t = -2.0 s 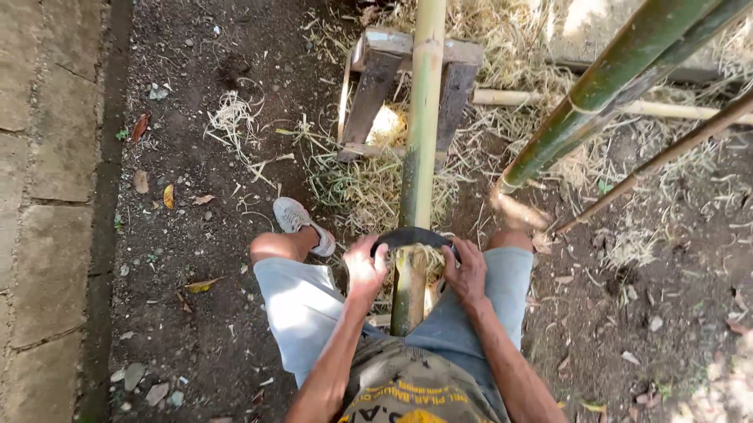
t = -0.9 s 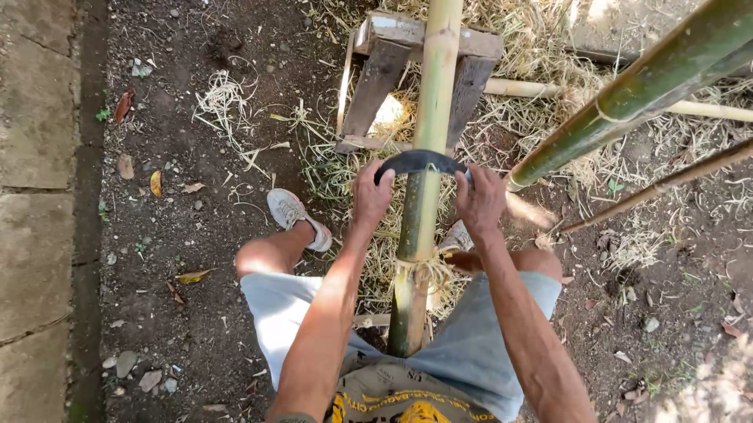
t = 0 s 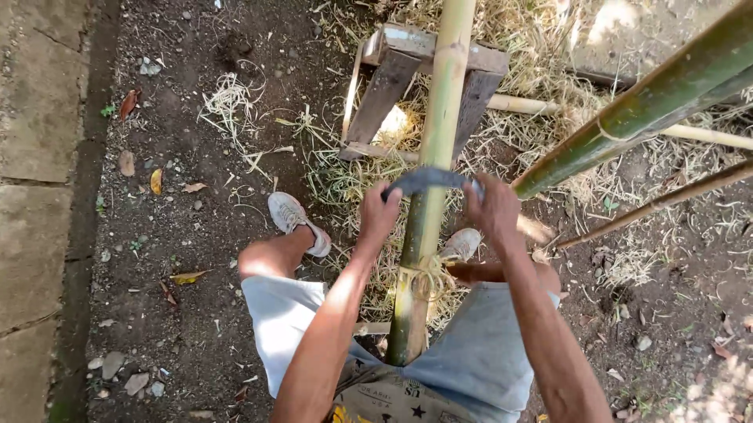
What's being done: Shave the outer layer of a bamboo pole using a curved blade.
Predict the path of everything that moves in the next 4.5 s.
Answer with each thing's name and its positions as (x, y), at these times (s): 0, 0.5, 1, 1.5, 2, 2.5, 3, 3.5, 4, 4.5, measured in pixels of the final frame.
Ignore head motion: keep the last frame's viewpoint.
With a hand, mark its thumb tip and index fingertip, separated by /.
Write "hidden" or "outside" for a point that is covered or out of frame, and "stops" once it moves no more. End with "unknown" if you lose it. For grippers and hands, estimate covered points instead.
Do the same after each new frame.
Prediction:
curved dark metal blade: (428, 176) (425, 159) (409, 262) (427, 181) (430, 147) (409, 255) (425, 199) (429, 165) (411, 264) (424, 183)
left hand: (397, 191)/(393, 197) (397, 171)/(394, 166) (381, 273)/(375, 264) (398, 196)/(397, 195) (401, 158)/(397, 152) (384, 264)/(381, 256) (395, 212)/(394, 205) (400, 176)/(401, 165) (382, 273)/(377, 261) (394, 195)/(395, 187)
right hand: (469, 184)/(476, 178) (464, 166)/(472, 166) (448, 275)/(457, 266) (465, 191)/(476, 188) (464, 156)/(477, 161) (448, 275)/(463, 267) (462, 213)/(475, 216) (465, 181)/(480, 185) (447, 283)/(461, 278) (457, 204)/(468, 195)

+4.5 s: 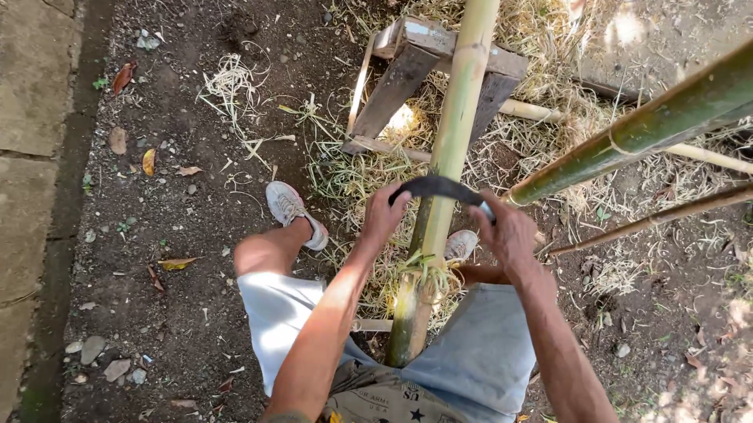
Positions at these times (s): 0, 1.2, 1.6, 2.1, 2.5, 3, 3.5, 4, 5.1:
curved dark metal blade: (437, 186) (422, 262) (440, 185) (439, 165) (413, 257) (405, 223) (407, 211) (408, 202) (459, 144)
partly shaved pale bamboo pole: (445, 174) (445, 174) (445, 174) (445, 174) (445, 174) (450, 186) (451, 177) (448, 177) (463, 188)
left hand: (405, 195)/(405, 187) (391, 269)/(383, 254) (407, 196)/(410, 191) (411, 175)/(409, 171) (385, 264)/(384, 251) (423, 319)/(416, 300) (433, 316)/(426, 296) (430, 315)/(400, 292) (425, 147)/(422, 135)
right hand: (471, 210)/(481, 201) (461, 293)/(473, 277) (487, 207)/(482, 188) (479, 183)/(478, 179) (454, 288)/(457, 268) (444, 249)/(452, 234) (437, 236)/(449, 232) (445, 239)/(448, 228) (485, 167)/(487, 156)

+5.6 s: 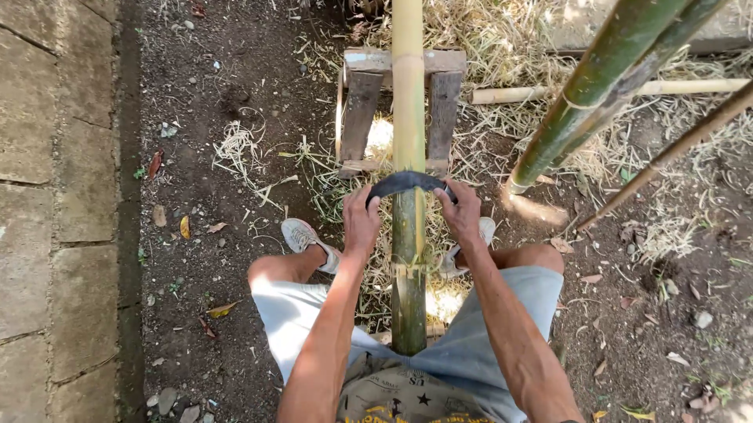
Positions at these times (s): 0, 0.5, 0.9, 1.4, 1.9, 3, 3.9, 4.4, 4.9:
curved dark metal blade: (407, 180) (406, 249) (406, 174) (406, 172) (402, 259) (395, 200) (392, 152) (394, 203) (394, 244)
left hand: (376, 197)/(374, 186) (371, 273)/(367, 260) (372, 191)/(372, 191) (372, 188)/(368, 179) (370, 279)/(365, 272) (358, 221)/(357, 214) (361, 174)/(364, 175) (360, 221)/(357, 213) (364, 264)/(361, 255)
right hand: (437, 189)/(443, 183) (438, 263)/(442, 249) (433, 181)/(435, 172) (434, 186)/(438, 180) (431, 265)/(437, 250) (424, 207)/(431, 200) (423, 160)/(428, 150) (426, 208)/(436, 200) (432, 248)/(434, 233)

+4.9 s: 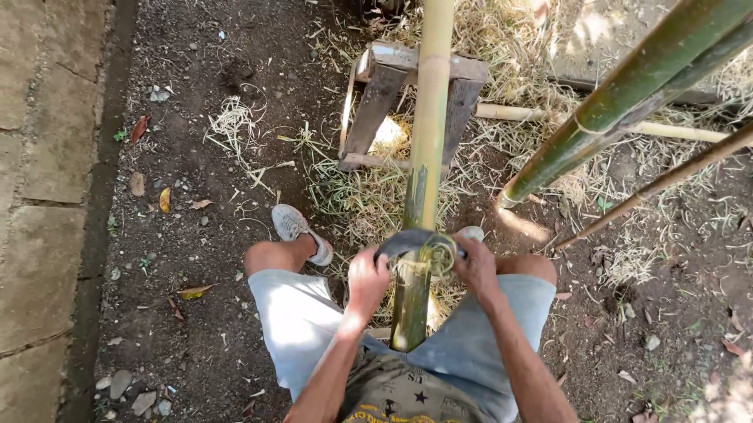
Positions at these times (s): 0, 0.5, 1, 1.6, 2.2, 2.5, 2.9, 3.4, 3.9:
curved dark metal blade: (412, 239) (419, 143) (413, 212) (415, 202) (420, 154) (415, 228) (414, 246) (423, 151) (415, 232)
left hand: (382, 254)/(379, 246) (388, 158)/(384, 156) (377, 227)/(376, 219) (381, 220)/(382, 219) (386, 172)/(386, 166) (381, 244)/(375, 234) (383, 263)/(379, 254) (393, 166)/(393, 165) (383, 246)/(381, 237)
right hand: (449, 246)/(451, 232) (450, 151)/(458, 149) (449, 223)/(456, 212) (447, 208)/(453, 199) (452, 162)/(462, 164) (448, 238)/(456, 229) (449, 257)/(453, 245) (454, 156)/(463, 158) (452, 241)/(458, 232)

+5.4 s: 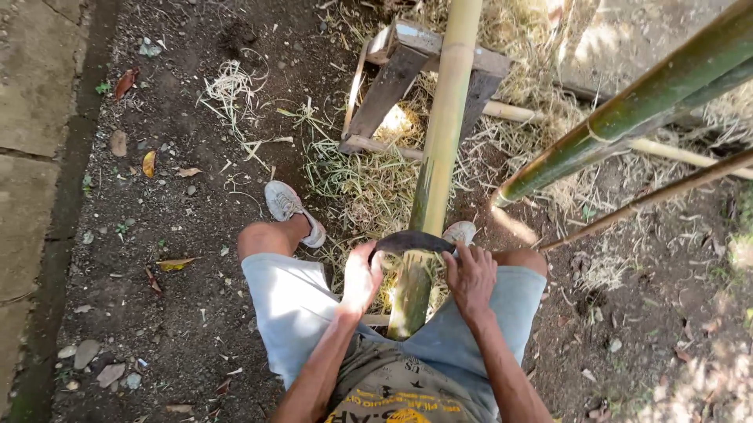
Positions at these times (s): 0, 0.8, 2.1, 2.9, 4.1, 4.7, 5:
curved dark metal blade: (413, 241) (426, 132) (423, 145) (407, 232) (418, 181) (413, 228) (427, 219)
left hand: (380, 253)/(380, 246) (395, 147)/(397, 143) (397, 160)/(392, 151) (384, 240)/(384, 236) (389, 195)/(391, 186) (384, 243)/(385, 235) (394, 228)/(395, 224)
right hand: (445, 254)/(457, 244) (459, 138)/(470, 142) (455, 153)/(462, 150) (438, 250)/(448, 239) (446, 193)/(456, 189) (442, 240)/(449, 230) (460, 236)/(467, 227)

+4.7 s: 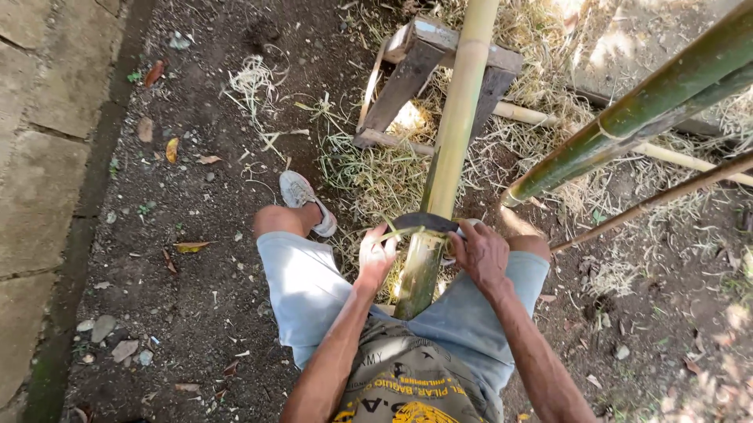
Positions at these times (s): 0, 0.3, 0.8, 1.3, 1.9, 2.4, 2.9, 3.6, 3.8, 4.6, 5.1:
curved dark metal blade: (424, 221) (438, 212) (434, 204) (447, 172) (447, 184) (442, 214) (444, 191) (418, 205) (416, 206) (424, 183) (441, 140)
left hand: (395, 236)/(396, 228) (405, 220)/(406, 217) (410, 206)/(409, 199) (420, 180)/(420, 178) (420, 187)/(417, 184) (412, 224)/(409, 219) (424, 248)/(409, 233) (430, 281)/(428, 252) (431, 285)/(408, 257) (422, 232)/(401, 215) (414, 141)/(412, 139)
right hand: (452, 233)/(460, 224) (471, 229)/(478, 221) (452, 213)/(463, 211) (457, 183)/(485, 184) (460, 197)/(484, 198) (456, 224)/(480, 225) (457, 205)/(471, 213) (433, 208)/(449, 217) (428, 218)/(445, 228) (448, 198)/(456, 197) (470, 162)/(470, 162)

